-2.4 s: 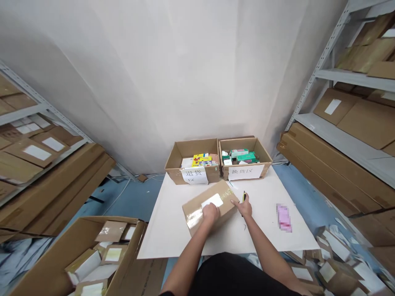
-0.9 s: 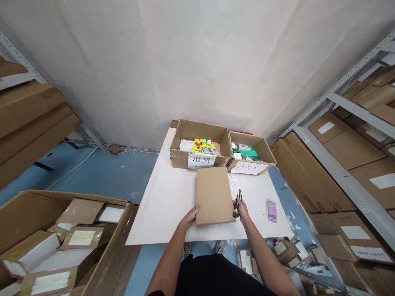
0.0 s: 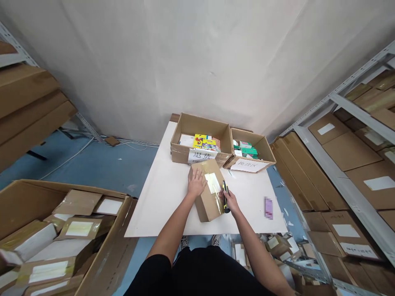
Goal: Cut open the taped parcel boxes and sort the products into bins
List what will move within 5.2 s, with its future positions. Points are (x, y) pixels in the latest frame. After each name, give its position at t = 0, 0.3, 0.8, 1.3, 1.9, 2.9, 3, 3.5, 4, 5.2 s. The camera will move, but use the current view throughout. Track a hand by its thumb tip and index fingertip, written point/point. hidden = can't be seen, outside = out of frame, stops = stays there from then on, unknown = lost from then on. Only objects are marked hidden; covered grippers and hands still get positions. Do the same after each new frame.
taped brown cardboard parcel box: (209, 190) (211, 192) (212, 194) (213, 193) (214, 189) (218, 189) (221, 188) stops
black and yellow utility knife: (225, 197) (217, 174) (207, 168) (212, 179) (239, 209) (250, 188) (249, 192) (249, 198) (250, 201) (253, 207)
left hand: (207, 180)/(204, 171) (209, 182)/(204, 173) (208, 183)/(204, 174) (207, 182)/(203, 174) (208, 181)/(203, 173) (217, 193)/(205, 190) (223, 187)/(214, 181) (230, 191)/(224, 181) stops
right hand: (223, 189)/(222, 192) (215, 176)/(216, 176) (205, 174)/(208, 171) (211, 184)/(212, 182) (237, 210)/(238, 211) (248, 185)/(246, 186) (249, 190)/(246, 190) (248, 195)/(246, 192) (249, 202)/(245, 198) (250, 198)/(250, 202)

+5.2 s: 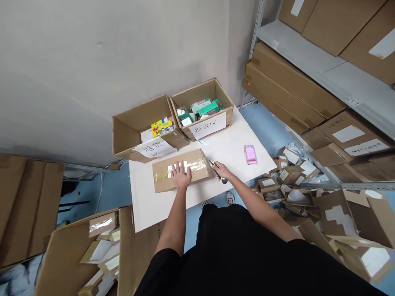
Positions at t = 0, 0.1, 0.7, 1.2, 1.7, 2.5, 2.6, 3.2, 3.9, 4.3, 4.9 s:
taped brown cardboard parcel box: (181, 171) (180, 170) (180, 172) (177, 172) (168, 172) (167, 175) (167, 175) (168, 174) (171, 176) (172, 181) (177, 180)
black and yellow utility knife: (217, 171) (214, 169) (218, 173) (208, 170) (195, 178) (186, 171) (186, 171) (196, 178) (188, 178) (198, 153) (206, 162)
left hand: (188, 167)/(182, 161) (188, 167)/(181, 162) (188, 168)/(181, 162) (179, 177)/(170, 174) (168, 176)/(155, 174) (162, 178)/(156, 171) (157, 179)/(152, 172) (159, 168)/(156, 161) (157, 180)/(157, 172) (172, 184)/(170, 180) (180, 175)/(172, 171)
right hand: (210, 165)/(213, 168) (207, 164)/(210, 166) (213, 166)/(214, 168) (199, 173)/(206, 168) (186, 177)/(195, 175) (181, 172)/(186, 165) (182, 172)/(186, 166) (186, 180)/(197, 174) (178, 182)/(190, 174) (191, 160)/(198, 153) (203, 160)/(204, 160)

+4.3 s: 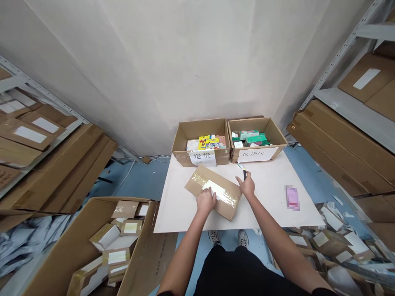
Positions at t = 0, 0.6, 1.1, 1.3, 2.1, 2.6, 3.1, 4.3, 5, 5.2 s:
taped brown cardboard parcel box: (214, 192) (217, 192) (220, 191) (220, 191) (220, 191) (219, 191) (219, 191) (218, 191) (224, 192) (224, 193)
black and yellow utility knife: (244, 174) (247, 186) (246, 189) (243, 186) (251, 196) (252, 200) (253, 202) (257, 190) stops
left hand: (214, 194)/(211, 190) (221, 189)/(214, 182) (225, 188)/(217, 182) (225, 188)/(217, 182) (225, 188)/(217, 182) (225, 188)/(217, 182) (225, 188)/(217, 182) (224, 188)/(216, 182) (223, 195)/(218, 189) (222, 195)/(210, 182)
right hand: (237, 178)/(244, 174) (248, 182)/(247, 183) (247, 188)/(246, 188) (248, 190)/(246, 188) (250, 192)/(248, 191) (251, 192)/(250, 194) (251, 193)/(250, 195) (260, 194)/(260, 185) (240, 187)/(238, 177) (235, 186)/(238, 176)

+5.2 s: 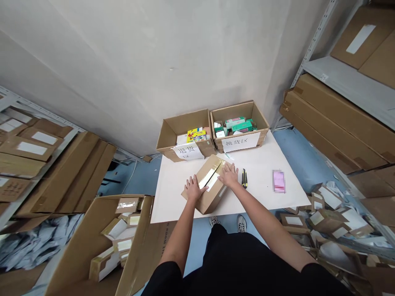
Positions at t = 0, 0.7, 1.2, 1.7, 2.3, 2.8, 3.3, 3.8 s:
taped brown cardboard parcel box: (208, 183) (213, 184) (213, 188) (197, 184) (183, 184) (185, 182) (187, 189) (191, 192)
green, white and yellow product box: hidden hidden hidden (119, 202) (119, 202) (119, 202) (119, 202) (147, 198)
translucent plastic wrapping bag: hidden hidden hidden (156, 190) (156, 190) (156, 190) (156, 190) (168, 189)
left hand: (206, 186)/(194, 175) (203, 184)/(198, 180) (198, 183)/(199, 179) (178, 182)/(181, 185) (158, 190)/(156, 185) (173, 194)/(174, 186) (174, 214)/(175, 188) (177, 214)/(179, 190)
right hand: (218, 176)/(222, 166) (221, 176)/(224, 165) (211, 181)/(223, 170) (203, 175)/(207, 163) (199, 178)/(202, 175) (193, 184)/(193, 179) (185, 191)/(183, 183) (184, 195)/(186, 181)

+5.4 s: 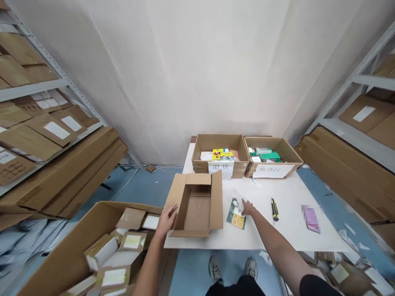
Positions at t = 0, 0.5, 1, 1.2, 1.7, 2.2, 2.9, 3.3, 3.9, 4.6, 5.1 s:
green, white and yellow product box: hidden (242, 208) (245, 206) (244, 207) (252, 209) (264, 203) (267, 194) (267, 182) (259, 177) (233, 149) (227, 155)
translucent plastic wrapping bag: hidden (239, 195) (269, 189) (275, 184) (296, 179) stops
left hand: (177, 211)/(178, 205) (227, 212)/(231, 207) (240, 218)/(238, 211) (237, 218)/(231, 210) (246, 220)/(243, 220) (255, 212)/(246, 203) (271, 203)/(260, 192) (275, 198)/(260, 183) (276, 188)/(264, 176) (230, 153)/(223, 149) (244, 206)/(243, 202)

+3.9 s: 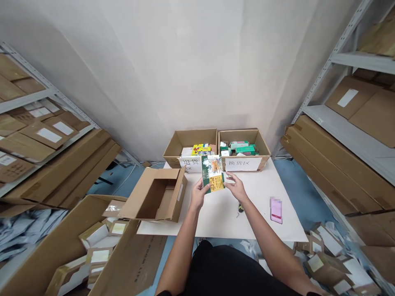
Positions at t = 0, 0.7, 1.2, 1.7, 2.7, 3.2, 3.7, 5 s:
taped brown cardboard parcel box: (158, 196) (158, 196) (158, 196) (158, 196) (158, 200) (162, 198) (166, 200) outside
green, white and yellow product box: (212, 173) (203, 146) (201, 151) (201, 151) (201, 151) (201, 151) (201, 151) hidden
translucent plastic wrapping bag: (216, 175) (216, 175) (216, 175) (207, 178) (47, 255) (26, 244) (57, 218) hidden
left hand: (212, 183)/(209, 172) (189, 150)/(185, 146) (211, 199)/(212, 195) (210, 213)/(213, 206) (155, 218)/(149, 213) (157, 232)/(158, 222) (158, 233)/(159, 219) outside
right hand: (222, 184)/(223, 173) (207, 146)/(209, 145) (223, 190)/(224, 189) (223, 211)/(223, 207) (184, 203)/(189, 198) (158, 212)/(160, 208) (175, 227)/(178, 213) outside

